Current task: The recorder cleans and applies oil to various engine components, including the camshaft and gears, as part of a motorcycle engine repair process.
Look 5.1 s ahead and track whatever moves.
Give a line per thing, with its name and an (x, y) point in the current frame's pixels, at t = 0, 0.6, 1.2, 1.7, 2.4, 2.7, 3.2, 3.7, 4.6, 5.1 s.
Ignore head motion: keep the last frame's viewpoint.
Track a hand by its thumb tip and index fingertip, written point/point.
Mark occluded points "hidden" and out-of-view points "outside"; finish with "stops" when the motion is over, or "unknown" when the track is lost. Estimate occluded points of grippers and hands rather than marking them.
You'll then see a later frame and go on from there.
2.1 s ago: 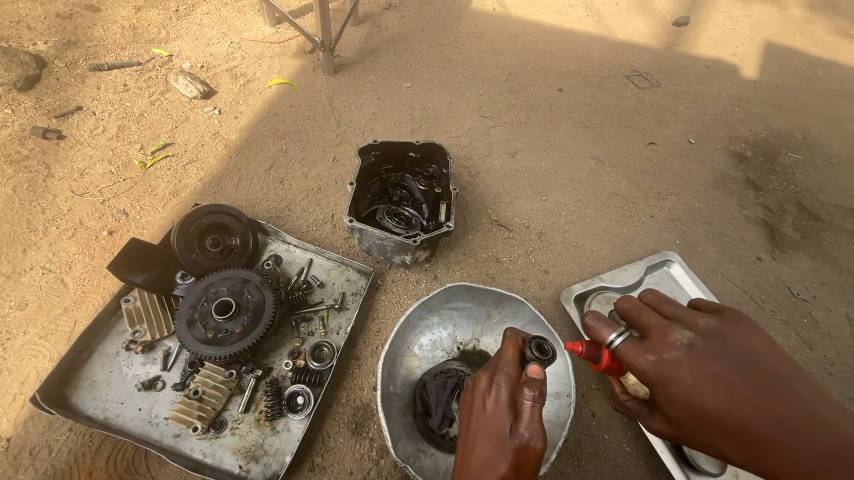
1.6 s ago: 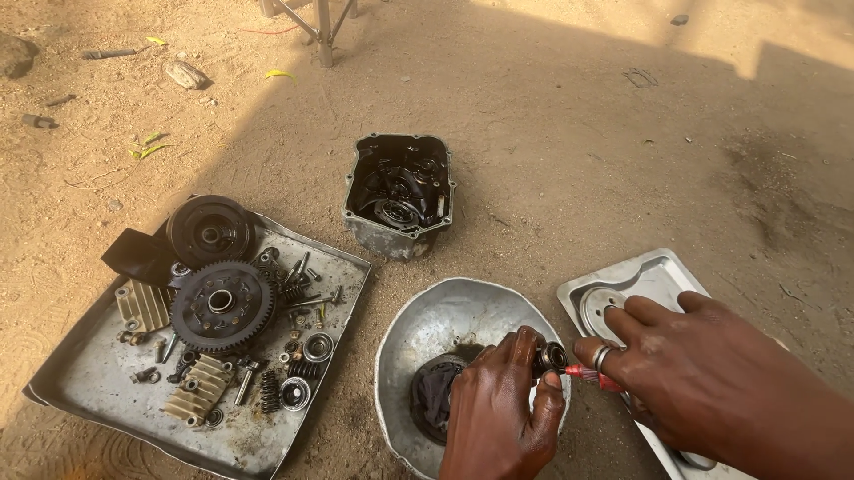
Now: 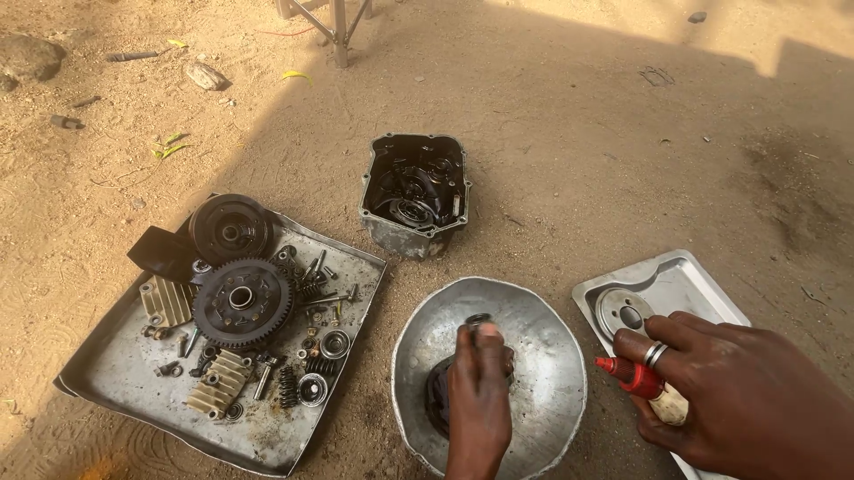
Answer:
metal camshaft with bearings: (486, 339) (473, 344) (514, 341) (543, 358) (536, 348) (508, 357) (515, 360) (501, 368) stops
squeeze bottle with red nozzle: (657, 392) (658, 394) (640, 381) (633, 382) (670, 385) (675, 425) (662, 457) (671, 451) (685, 452) (690, 453)
left hand: (486, 329)/(496, 335) (454, 333)/(486, 359) (512, 343)/(518, 344) (558, 362)/(537, 355) (520, 330)/(510, 332) (546, 348)/(525, 358) (485, 326)/(526, 347) (504, 325)/(505, 373) (453, 349)/(512, 355) (457, 349)/(512, 356)
right hand: (647, 428)/(624, 346) (646, 428)/(630, 349) (635, 412)/(616, 336) (639, 396)/(609, 351) (643, 415)/(641, 337) (634, 441)/(660, 374) (623, 463)/(648, 394) (633, 462)/(654, 397) (645, 457)/(668, 396) (645, 458)/(669, 399)

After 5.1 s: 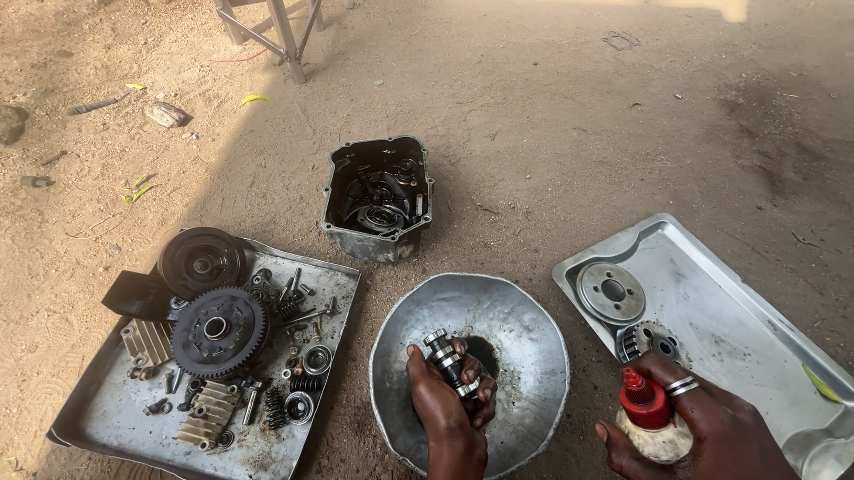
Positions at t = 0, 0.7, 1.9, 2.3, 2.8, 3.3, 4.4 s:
metal camshaft with bearings: (451, 364) (502, 369) (484, 376) (499, 358) (523, 369) (532, 385) (488, 371)
squeeze bottle with red nozzle: (653, 423) (571, 367) (598, 365) (593, 363) (608, 368) (606, 362) (590, 332)
left hand: (409, 351)/(463, 350) (481, 344)/(510, 363) (467, 317)/(476, 357) (519, 344)/(510, 370) (585, 393)/(530, 364) (608, 420)/(541, 376) (487, 349)/(506, 367)
right hand: (608, 435)/(629, 371) (574, 392)/(555, 332) (568, 385)/(585, 325) (583, 375)/(580, 317) (617, 391)/(572, 334) (633, 365)/(585, 333) (578, 370)/(554, 289)

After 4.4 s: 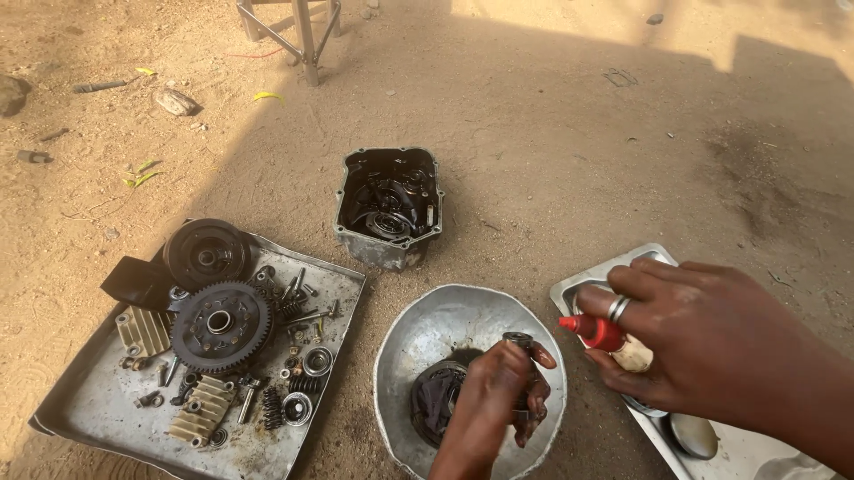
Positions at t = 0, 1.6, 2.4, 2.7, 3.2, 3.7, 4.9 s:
metal camshaft with bearings: (520, 373) (521, 353) (443, 371) (427, 360) (418, 284) (431, 314) (718, 472)
squeeze bottle with red nozzle: (619, 344) (616, 375) (599, 471) (607, 477) outside outside outside
left hand: (523, 351)/(536, 371) (526, 336)/(529, 357) (432, 336)/(470, 354) (464, 307)/(466, 343) (495, 245)/(516, 261) (520, 322)/(499, 315) (675, 438)/(687, 428)
right hand: (606, 379)/(585, 301) (618, 405)/(594, 338) (602, 470)/(602, 437) unknown

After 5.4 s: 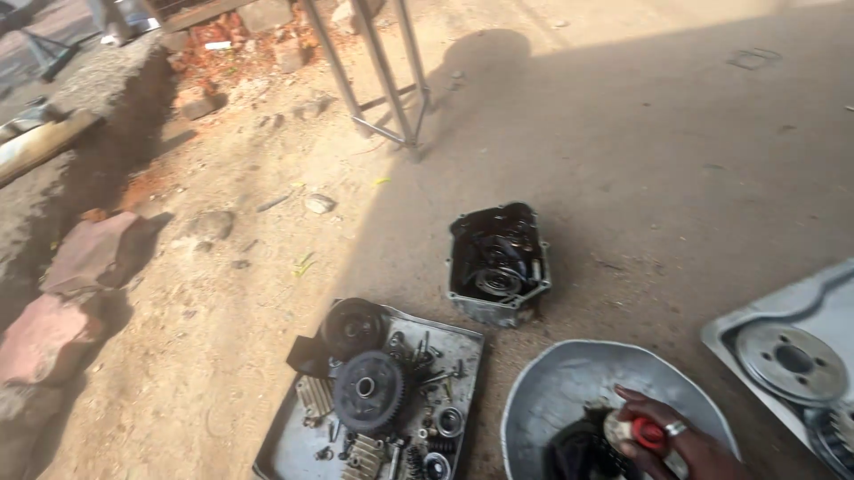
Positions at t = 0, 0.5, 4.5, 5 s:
squeeze bottle with red nozzle: (635, 433) (653, 423) (660, 435) (660, 435)
round metal clutch cover: (498, 281) (498, 281) (498, 281) (521, 260)
right hand: (633, 446)/(627, 411) (707, 425)/(691, 389) unknown

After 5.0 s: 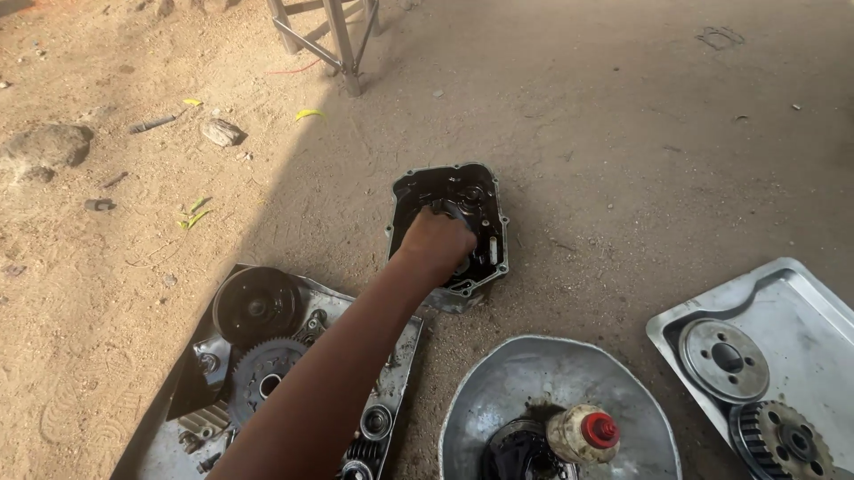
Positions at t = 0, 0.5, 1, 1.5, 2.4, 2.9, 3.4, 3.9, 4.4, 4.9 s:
round metal clutch cover: (452, 255) (446, 250) (522, 276) (518, 442) (388, 474) outside outside outside (526, 447) (478, 418)
dark oily rag: (514, 460) (514, 460) (514, 460) (513, 459) (511, 458) outside (475, 479) outside (526, 441) (544, 449)
left hand: (445, 261)/(454, 261) (432, 246)/(425, 249) (506, 247)/(477, 260) (484, 418)/(469, 403) (364, 430)/(376, 448) (388, 459)/(442, 424) (404, 468)/(440, 436) (476, 445)/(511, 420) (480, 440)/(498, 424) (433, 408)/(468, 361)

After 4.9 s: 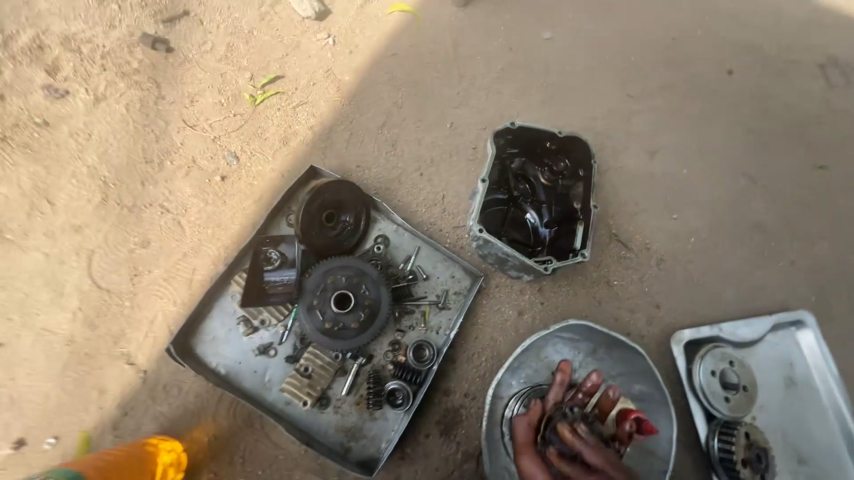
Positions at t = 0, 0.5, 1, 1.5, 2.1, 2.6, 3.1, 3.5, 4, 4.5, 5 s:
round metal clutch cover: (571, 432) (608, 476) outside outside outside outside outside outside outside outside outside
dark oily rag: (576, 441) (629, 447) outside outside outside outside outside outside outside outside outside
left hand: (523, 403)/(561, 373) (579, 427)/(607, 406) (557, 449)/(614, 430) (548, 433)/(617, 437) (575, 450)/(641, 449) (588, 438)/(673, 443) (596, 470)/(680, 479) (589, 460)/(666, 454) (554, 449)/(644, 436) (557, 446)/(643, 422) (538, 432)/(623, 433)
right hand: (592, 476)/(575, 461) (607, 470)/(613, 435) outside outside/(606, 463) outside outside outside outside outside outside outside

